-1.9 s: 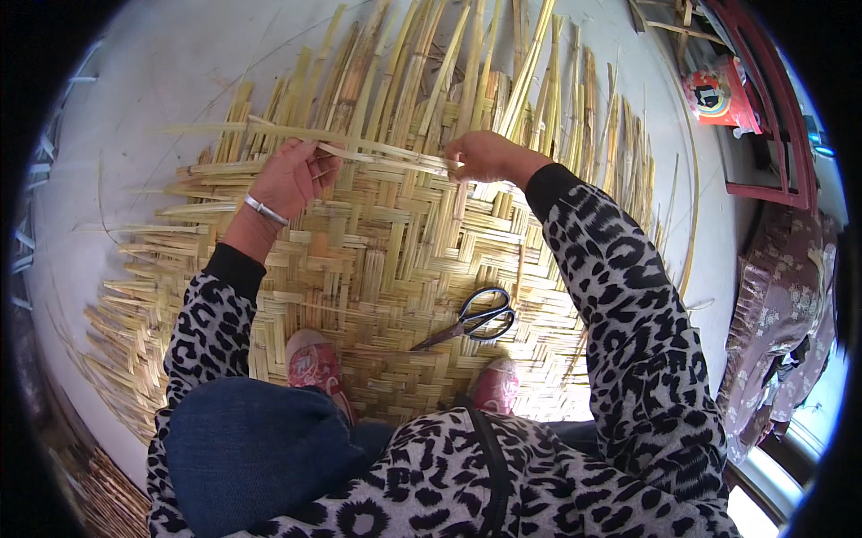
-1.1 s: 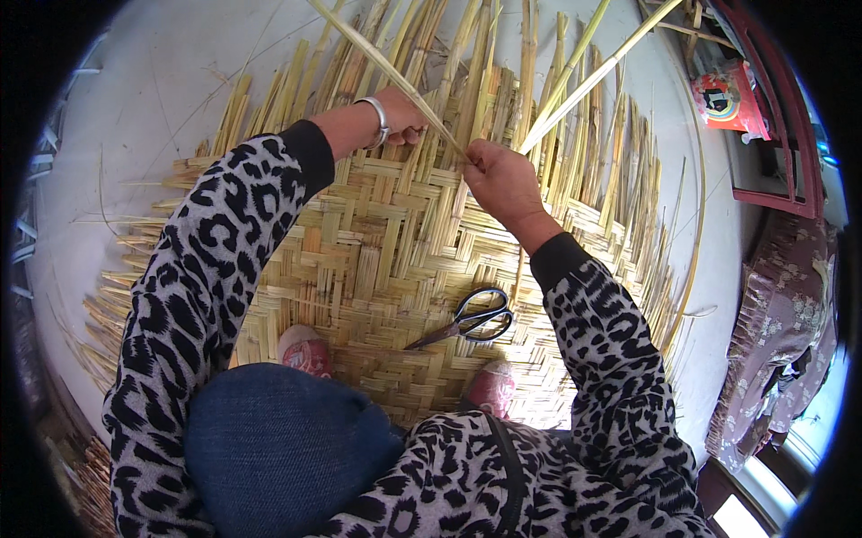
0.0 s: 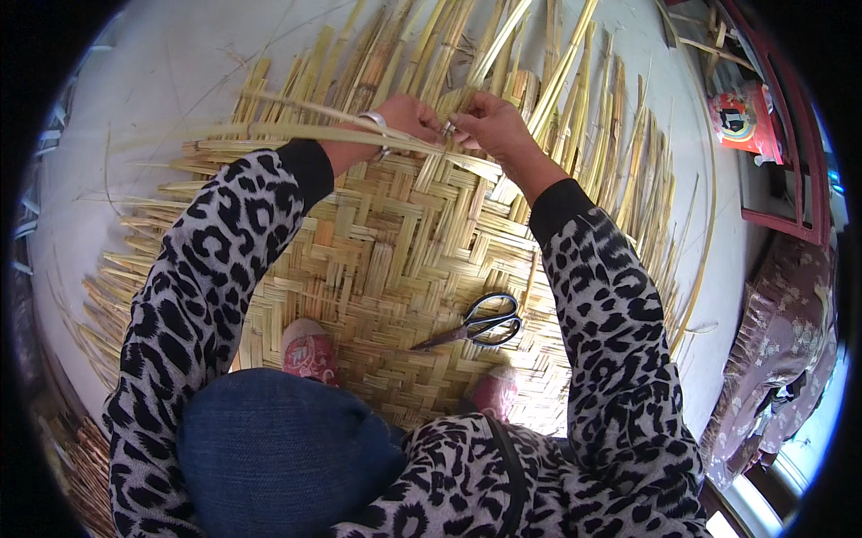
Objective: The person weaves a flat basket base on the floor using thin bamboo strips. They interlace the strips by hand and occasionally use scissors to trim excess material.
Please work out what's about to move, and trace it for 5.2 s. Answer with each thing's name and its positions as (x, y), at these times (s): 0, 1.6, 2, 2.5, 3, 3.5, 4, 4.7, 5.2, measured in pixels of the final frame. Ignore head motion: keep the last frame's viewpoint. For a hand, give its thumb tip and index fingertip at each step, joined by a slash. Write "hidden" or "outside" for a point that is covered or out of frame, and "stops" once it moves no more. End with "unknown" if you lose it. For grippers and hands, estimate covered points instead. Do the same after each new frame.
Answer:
pale flat bamboo strip: (353, 136) (365, 150) (421, 81) (445, 74) (490, 76) (509, 84) (506, 78) (494, 79) (531, 62)
left hand: (441, 140)/(432, 134) (457, 136)/(446, 131) (493, 146)/(463, 140) (479, 145)/(467, 134) (481, 145)/(449, 137) (472, 140)/(451, 137) (474, 141)/(451, 138) (484, 143)/(480, 134) (486, 132)/(477, 138)
right hand: (450, 116)/(457, 118) (478, 178)/(478, 166) (488, 172)/(491, 165) (487, 169)/(494, 167) (489, 162)/(498, 165) (490, 154)/(497, 165) (484, 149)/(492, 155) (471, 157)/(481, 153) (476, 158)/(488, 160)

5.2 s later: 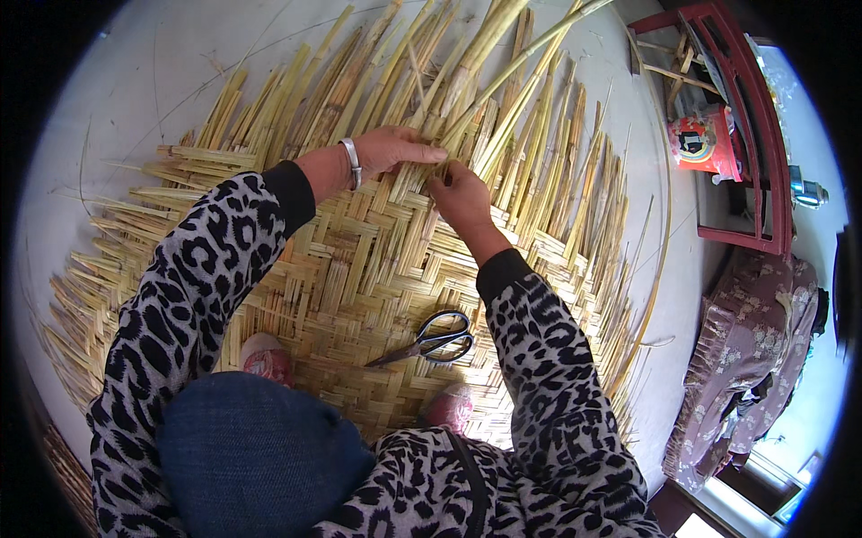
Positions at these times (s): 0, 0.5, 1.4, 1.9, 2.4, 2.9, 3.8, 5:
pale flat bamboo strip: (492, 87) (441, 96) (386, 175) (388, 176) (374, 174) (343, 160) (407, 93) (297, 150)
left hand: (442, 155)/(434, 160) (402, 141)/(399, 130) (389, 170)/(367, 167) (386, 171)/(364, 169) (368, 169)/(345, 168) (340, 148)/(338, 139) (380, 139)/(362, 120) (285, 143)/(288, 133)
right hand: (431, 179)/(442, 181) (427, 181)/(434, 170) (441, 180)/(436, 168) (451, 156)/(463, 150) (450, 169)/(455, 155) (369, 174)/(373, 170) (393, 163)/(405, 167) (374, 170)/(380, 162)

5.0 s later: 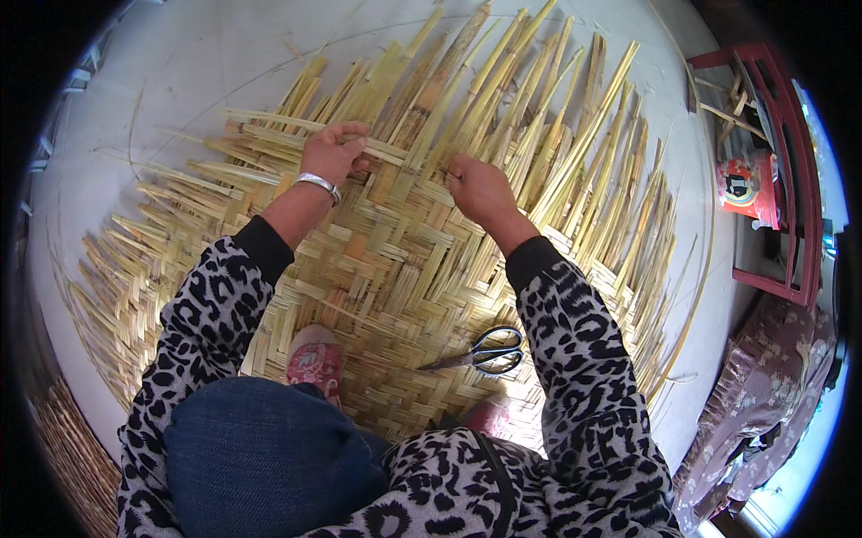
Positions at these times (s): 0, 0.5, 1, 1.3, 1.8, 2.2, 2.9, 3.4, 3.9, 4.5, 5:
pale flat bamboo strip: (381, 151) (355, 145) (387, 90) (392, 85) (411, 92) (402, 95) (341, 134) (340, 142) (392, 158) hidden hidden
thin pale bamboo offcut: (347, 313) (347, 313) (347, 313) (347, 313) (347, 313) (347, 313) (347, 313) (347, 313) (314, 288) (443, 173) (583, 145)
thin narrow bamboo offcut: hidden hidden hidden hidden hidden hidden hidden hidden hidden (601, 381) (599, 329)
left hand: (365, 140)/(368, 130) (346, 142)/(354, 131) (376, 122)/(379, 114) (380, 125)/(374, 114) (393, 142)/(375, 128) (391, 138)/(393, 133) (350, 136)/(351, 128) (328, 138)/(328, 129) (298, 287)/(303, 265) (315, 210)/(318, 199) (419, 115)/(424, 107)
right hand: (452, 181)/(458, 174) (383, 163)/(386, 147) (388, 145)/(400, 146) (394, 149)/(403, 148) (399, 140)/(407, 145) (392, 147)/(401, 142) (394, 154)/(396, 145) (387, 193)/(384, 175) (345, 307)/(340, 290) (608, 312)/(612, 309) (548, 400)/(553, 402)

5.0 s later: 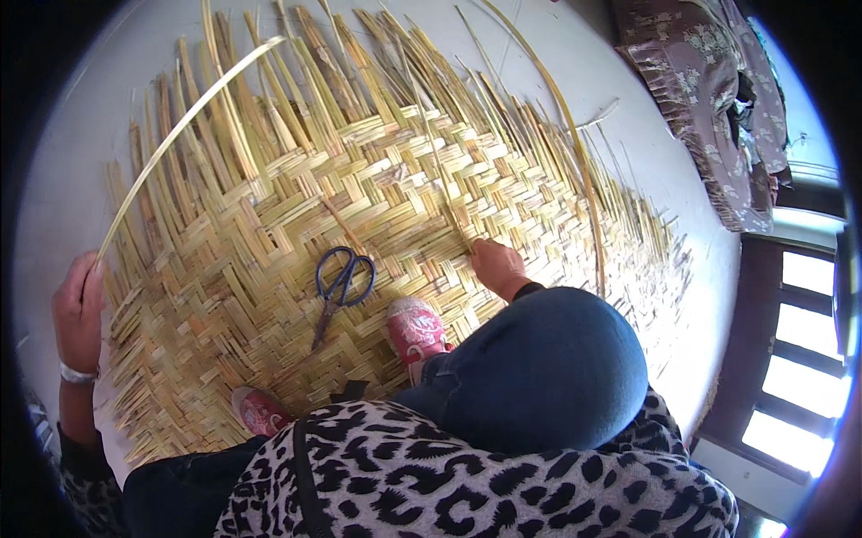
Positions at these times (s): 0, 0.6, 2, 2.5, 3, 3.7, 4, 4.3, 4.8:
long tan bamboo strip: (575, 134) (575, 134) (575, 134) (575, 134) (582, 169) (500, 123) (414, 144) (534, 83) (456, 81)
thin pale bamboo offcut: (172, 134) (185, 109) (244, 263) stops
thin narrow bamboo offcut: (438, 161) (369, 202) (280, 336) stops
left hand: (96, 269)/(100, 258) (166, 217)/(174, 217) (259, 163)/(247, 170) (253, 169)/(243, 176) (219, 175)/(210, 178) (499, 233)/(488, 212) (557, 229)/(550, 245) (599, 167)/(594, 179) (299, 79)/(265, 70)
right hand: (468, 257)/(478, 254) (379, 223)/(377, 217) (392, 267)/(388, 254) (449, 222)/(447, 213) (587, 267)/(610, 266) (481, 85)/(481, 109) (263, 137)/(301, 127) outside/(232, 14) (565, 111)/(547, 103)

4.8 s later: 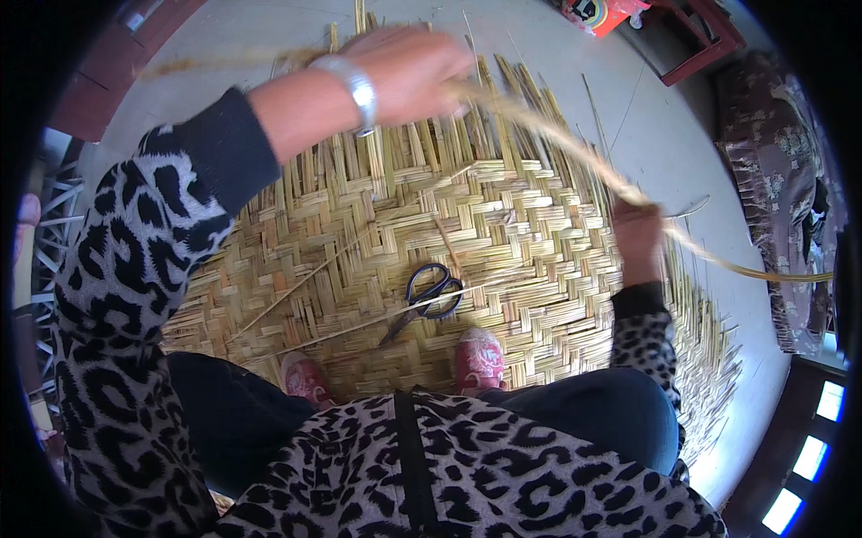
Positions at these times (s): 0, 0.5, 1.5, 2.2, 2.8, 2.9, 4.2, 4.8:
long tan bamboo strip: (579, 151) (464, 175) (458, 149) (475, 161) (450, 147) (449, 147) (443, 134) (413, 118)
left hand: (464, 111)/(437, 92) (329, 204)/(307, 203) (354, 143)/(336, 145) (349, 136)/(341, 140) (360, 120)/(346, 135) (359, 117)/(347, 130) (344, 56)/(354, 57) (271, 162)/(275, 161)
right hand: (661, 199)/(647, 188) (500, 172)/(505, 174) (446, 122)/(444, 128) (444, 110)/(445, 113) (438, 104)/(429, 113) (438, 105)/(429, 113) (432, 134)/(412, 122) (454, 138)/(457, 143)

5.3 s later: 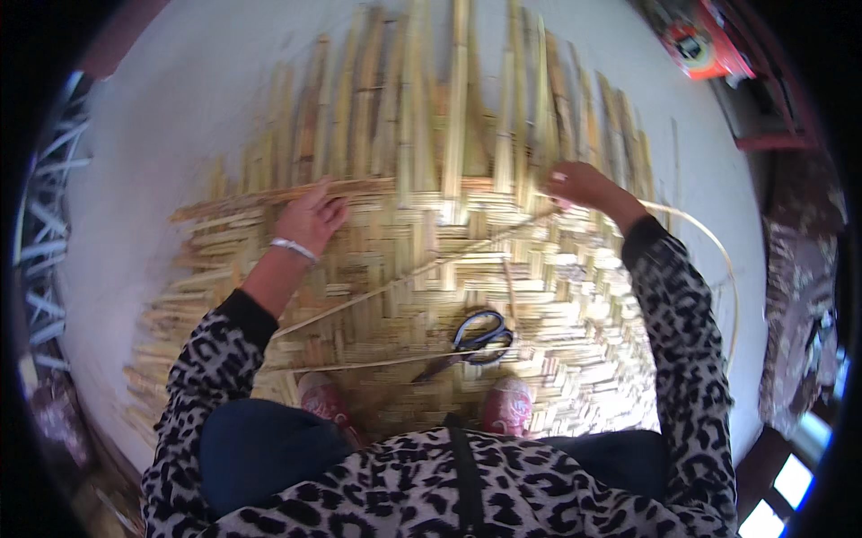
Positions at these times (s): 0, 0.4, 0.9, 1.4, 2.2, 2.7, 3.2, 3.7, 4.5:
long tan bamboo strip: (512, 188) (483, 181) (484, 183) (468, 186) (480, 184) (478, 183) (471, 183) (440, 191) (450, 192)
left hand: (320, 182)/(328, 181) (302, 179)/(314, 182) (295, 187)/(307, 190) (288, 182)/(307, 177) (361, 137)/(364, 133) (338, 105)/(347, 102) (258, 195)/(259, 188) (245, 205)/(247, 197) (303, 162)/(299, 151)
right hand: (545, 186)/(553, 188) (562, 181)/(576, 187) (550, 190)/(567, 189) (366, 193)/(377, 179) (386, 156)/(402, 157) (383, 175)/(387, 157) (384, 181)/(384, 173) (311, 199)/(319, 184) (312, 176)/(324, 166)

